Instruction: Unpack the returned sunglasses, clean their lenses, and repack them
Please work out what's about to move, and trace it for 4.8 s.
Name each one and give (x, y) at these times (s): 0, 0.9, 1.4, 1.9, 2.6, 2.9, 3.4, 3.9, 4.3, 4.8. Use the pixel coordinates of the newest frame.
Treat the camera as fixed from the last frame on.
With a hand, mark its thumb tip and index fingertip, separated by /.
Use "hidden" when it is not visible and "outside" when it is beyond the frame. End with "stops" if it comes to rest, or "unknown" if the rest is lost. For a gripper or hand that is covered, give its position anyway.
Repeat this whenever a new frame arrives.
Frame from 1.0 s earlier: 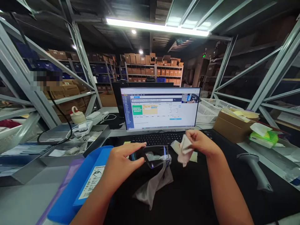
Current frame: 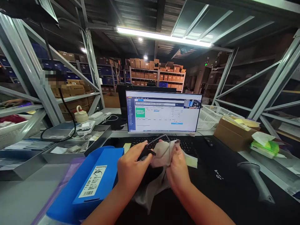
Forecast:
black sunglasses: (154, 151) (155, 151) (157, 149) (162, 153) (160, 150) (158, 158) (159, 165) (156, 157) (156, 162) (155, 164)
small beige cleaning cloth: (164, 154) (163, 154) (164, 155) (168, 148) (171, 145) (181, 140) (182, 151) (168, 153) (165, 164) (157, 167)
left hand: (147, 150)/(148, 142) (153, 154)/(152, 147) (153, 153)/(153, 146) (155, 155)/(157, 146) (153, 154)/(156, 145) (149, 158)/(157, 149) (150, 163)/(158, 155) (150, 159)/(156, 152) (151, 163)/(158, 154) (156, 164)/(161, 160)
right hand: (172, 143)/(166, 143) (161, 151)/(173, 160) (161, 152)/(165, 161) (171, 141)/(177, 149) (176, 134)/(179, 133) (178, 136)/(180, 134) (180, 140)/(182, 145) (168, 153)/(167, 156) (169, 164)/(168, 167) (159, 169)/(167, 165)

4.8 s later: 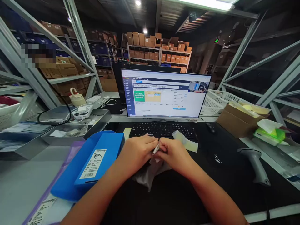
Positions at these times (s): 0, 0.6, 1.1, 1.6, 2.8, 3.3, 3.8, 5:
black sunglasses: (154, 151) (152, 155) (153, 147) (156, 144) (160, 161) (161, 169) (157, 179) (165, 158)
small beige cleaning cloth: (156, 154) (163, 173) (207, 148) (185, 172) stops
left hand: (156, 150)/(161, 147) (152, 156)/(161, 149) (147, 143)/(151, 134) (151, 142)/(153, 133) (146, 159)/(157, 143) (147, 161)/(160, 150) (145, 172)/(151, 173) (152, 155)/(162, 140)
right hand: (159, 155)/(167, 153) (153, 161)/(166, 161) (201, 147)/(201, 146) (227, 170)/(220, 160) (180, 157)/(169, 150) (183, 164)/(172, 159) (180, 174)/(167, 172) (183, 158)/(175, 150)

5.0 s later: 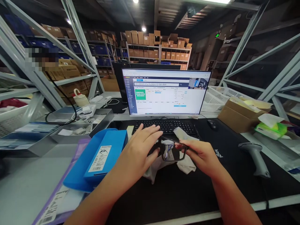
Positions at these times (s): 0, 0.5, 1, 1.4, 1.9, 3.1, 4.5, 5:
black sunglasses: (167, 151) (166, 149) (162, 149) (172, 135) (175, 140) (181, 123) (189, 164) (194, 185)
white protective sleeve: (167, 144) (167, 144) (167, 144) (167, 144) (167, 144) (154, 143) (157, 147) (168, 157)
left hand: (154, 148)/(164, 134) (154, 144)/(161, 136) (153, 144)/(159, 132) (151, 140)/(150, 122) (154, 133)/(158, 133) (150, 145)/(147, 142) (151, 159)/(157, 151) (166, 178)/(175, 164)
right hand: (184, 151)/(176, 144) (183, 143)/(177, 140) (178, 147)/(175, 144) (192, 132)/(190, 130) (188, 135)/(186, 134) (192, 128)/(191, 127) (206, 175)/(205, 172) (210, 200)/(207, 196)

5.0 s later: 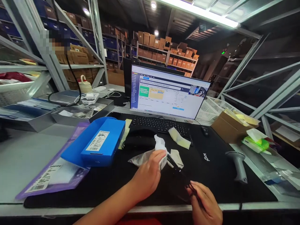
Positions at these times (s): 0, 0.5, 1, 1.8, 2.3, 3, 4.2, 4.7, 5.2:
black sunglasses: (180, 177) (169, 185) (168, 186) (167, 179) (163, 179) (156, 178) hidden hidden hidden
white protective sleeve: (161, 149) (160, 153) (163, 147) (165, 153) (160, 153) (144, 166) (147, 176) (174, 168) (191, 161)
grey drawstring pouch: (141, 159) (141, 159) (141, 159) (141, 159) (141, 159) (141, 159) (141, 159) (141, 159) (154, 154)
left hand: (156, 166)/(166, 154) (155, 163)/(156, 161) (161, 169)/(163, 173) (157, 165)/(156, 171) (150, 170)/(152, 174) (143, 189)/(148, 193) (147, 202)/(149, 204) (166, 188)/(161, 190) unknown
right hand: (191, 191)/(189, 187) (184, 193)/(178, 189) (179, 188)/(171, 181) (172, 194)/(170, 192) (173, 192)/(169, 186) (165, 186)/(162, 183) (168, 186)/(161, 184) (184, 173)/(182, 166) (193, 169)/(193, 165)

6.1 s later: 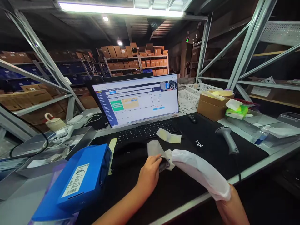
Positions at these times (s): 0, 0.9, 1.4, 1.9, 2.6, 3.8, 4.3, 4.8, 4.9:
white protective sleeve: (202, 171) (178, 181) (175, 182) (180, 170) hidden hidden hidden hidden hidden
grey drawstring pouch: (157, 153) (154, 154) (156, 158) (163, 162) (164, 164) (164, 174) (160, 159) (91, 106) (80, 117)
black glasses case: (130, 155) (130, 155) (130, 155) (130, 155) (130, 155) (130, 155) (119, 159) (145, 167) (146, 170)
left hand: (155, 166)/(164, 160) (154, 172)/(163, 157) (156, 175)/(165, 158) (164, 192)/(179, 177) (165, 192)/(164, 182) (155, 169)/(157, 173) (139, 164)/(138, 152) (149, 177)/(154, 175) (151, 180)/(156, 176)
right hand: (206, 186)/(203, 174) (185, 186)/(182, 179) (183, 188)/(175, 182) (180, 173)/(178, 176) (173, 176)/(171, 177) (166, 195)/(168, 167) (167, 164)/(166, 152) (99, 113)/(111, 101) (82, 130)/(96, 115)

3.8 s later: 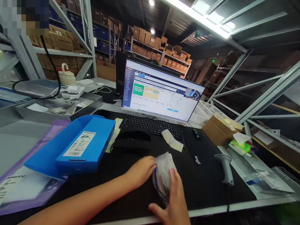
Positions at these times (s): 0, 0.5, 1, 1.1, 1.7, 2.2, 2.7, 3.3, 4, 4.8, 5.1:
grey drawstring pouch: (164, 175) (160, 160) (167, 83) (127, 86) (139, 157) (142, 156) (146, 152) (154, 154) (129, 158) stops
black glasses case: (132, 141) (126, 142) (148, 160) (148, 164) (139, 161) (153, 168) (154, 164) (155, 165) (157, 167) (156, 165) (153, 166)
left hand: (154, 166)/(154, 171) (142, 155)/(145, 143) (148, 172)/(153, 171) (150, 176)/(155, 173) (149, 172)/(151, 174) (147, 174)/(144, 167) (144, 168)/(144, 158) (143, 170)/(149, 151) (147, 175)/(147, 152) (145, 172)/(148, 150) (144, 172)/(148, 150)
right hand: (158, 196)/(169, 169) (170, 167)/(172, 155) (174, 96)/(173, 88) (147, 104)/(150, 94) (157, 159)/(151, 155) (159, 162)/(155, 153) (167, 157)/(166, 157) (163, 176)/(166, 169) unknown

